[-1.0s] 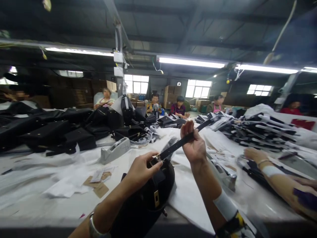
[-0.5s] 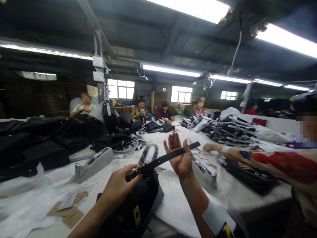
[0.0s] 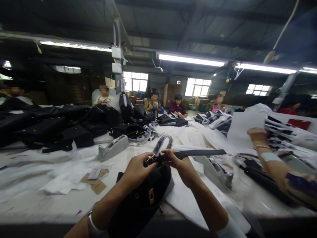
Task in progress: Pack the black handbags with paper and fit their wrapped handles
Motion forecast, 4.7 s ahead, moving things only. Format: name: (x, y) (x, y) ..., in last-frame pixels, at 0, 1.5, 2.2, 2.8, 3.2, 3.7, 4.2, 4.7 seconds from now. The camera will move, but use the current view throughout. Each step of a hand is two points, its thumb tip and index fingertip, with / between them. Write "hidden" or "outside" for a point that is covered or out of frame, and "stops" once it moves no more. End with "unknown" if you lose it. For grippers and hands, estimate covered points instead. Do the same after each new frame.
black handbag with gold clasp and wrapped strap handle: (144, 198) (141, 204) (137, 204) (140, 199) (139, 200) (137, 199) (135, 204) (135, 207)
left hand: (157, 162)/(159, 157) (156, 159)/(154, 145) (140, 164)/(138, 153) (141, 167)/(137, 155) (139, 170)/(136, 160) (128, 180)/(126, 172) (134, 169)/(133, 157) (134, 171)/(133, 161)
right hand: (168, 150)/(162, 152) (159, 155)/(154, 152) (185, 117)/(184, 117) (139, 160)/(140, 160) (136, 161)/(139, 159) (140, 159)/(143, 157) (176, 103)/(170, 107) (150, 149)/(158, 154)

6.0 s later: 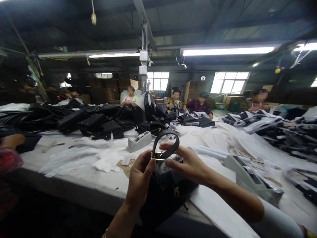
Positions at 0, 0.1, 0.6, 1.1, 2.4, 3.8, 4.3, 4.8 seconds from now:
black handbag with gold clasp and wrapped strap handle: (167, 193) (169, 194) (169, 195) (169, 195) (171, 197) (166, 191) (166, 192) (161, 195)
left hand: (153, 158)/(152, 151) (156, 159)/(155, 152) (167, 159)/(167, 158) (169, 159)/(167, 158) (158, 162)/(156, 157) (120, 184)/(118, 188) (118, 182)/(118, 184) (132, 171)/(131, 164)
right hand: (166, 160)/(161, 148) (167, 150)/(165, 152) (175, 147)/(172, 152) (176, 148)/(173, 154) (161, 161)/(158, 150) (183, 163)/(177, 155) (182, 163)/(175, 154) (152, 168)/(148, 163)

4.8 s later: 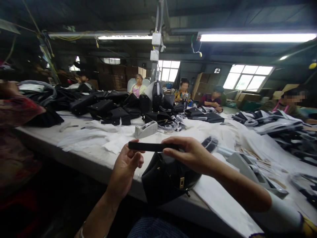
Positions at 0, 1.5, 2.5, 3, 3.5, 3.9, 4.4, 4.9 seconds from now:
black handbag with gold clasp and wrapped strap handle: (169, 177) (183, 178) (177, 175) (177, 180) (173, 179) (173, 179) (176, 178) (177, 180)
left hand: (142, 153)/(141, 148) (158, 147)/(157, 137) (170, 172)/(164, 160) (173, 175)/(167, 163) (162, 172)/(163, 167) (126, 189)/(130, 187) (159, 165)/(163, 159) (197, 164)/(190, 166)
right hand: (163, 152)/(158, 148) (191, 141)/(183, 150) (188, 160)/(199, 170) (169, 164)/(175, 169) (171, 172)/(168, 166) (175, 168)/(170, 162) (198, 164)/(204, 177) (208, 168)/(206, 171)

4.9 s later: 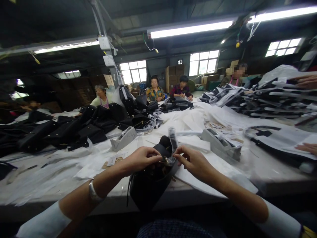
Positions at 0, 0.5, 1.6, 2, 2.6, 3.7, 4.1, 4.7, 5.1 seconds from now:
black handbag with gold clasp and wrapped strap handle: (151, 180) (152, 180) (150, 180) (150, 180) (150, 179) (153, 178) (151, 179) (154, 176) (151, 173)
left hand: (164, 157)/(162, 161) (153, 150)/(155, 154) (154, 154)/(151, 148) (155, 154)/(151, 149) (145, 143)/(148, 136) (148, 156)/(145, 139) (143, 150)/(146, 140) (136, 154)/(142, 153) (149, 124)/(154, 134)
right hand: (175, 156)/(176, 159) (160, 135)/(154, 144) (163, 128)/(157, 133) (160, 133)/(156, 139) (162, 131)/(153, 130) (157, 125)/(150, 123) (148, 139)/(144, 136) (168, 136)/(171, 124) (164, 130)/(163, 129)

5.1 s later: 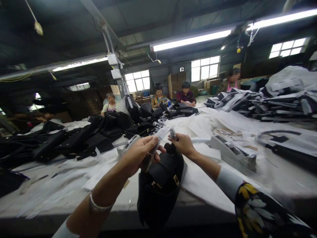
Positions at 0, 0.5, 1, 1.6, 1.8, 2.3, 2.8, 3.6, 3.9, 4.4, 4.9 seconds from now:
black handbag with gold clasp and wrapped strap handle: (160, 187) (162, 182) (162, 183) (165, 182) (165, 183) (161, 185) (165, 188) (166, 187) (167, 185) (169, 177) (168, 173)
left hand: (157, 136)/(162, 145) (134, 152)/(142, 160) (144, 136)/(159, 151) (162, 139)/(163, 149) (149, 157)/(152, 161) (145, 167)/(148, 166) (141, 189)/(140, 185) (153, 194)/(153, 192) (152, 192)/(153, 190) (152, 192)/(153, 189) (155, 187)/(153, 188)
right hand: (170, 139)/(169, 138) (171, 145)/(167, 142) (171, 141)/(171, 144) (174, 140)/(173, 142) (174, 138)/(173, 143) (175, 144)/(174, 137) (156, 189)/(150, 187) (158, 193)/(154, 189) (158, 192)/(154, 188) (160, 190)/(155, 185) (161, 186)/(157, 183)

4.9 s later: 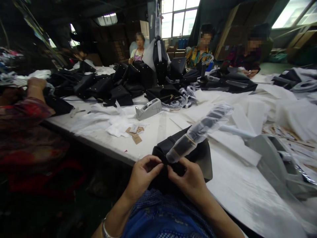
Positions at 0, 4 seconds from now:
black handbag with gold clasp and wrapped strap handle: (182, 159) (159, 121)
left hand: (163, 165)/(161, 163) (157, 118)/(156, 121)
right hand: (170, 167)/(167, 162) (197, 138)/(193, 138)

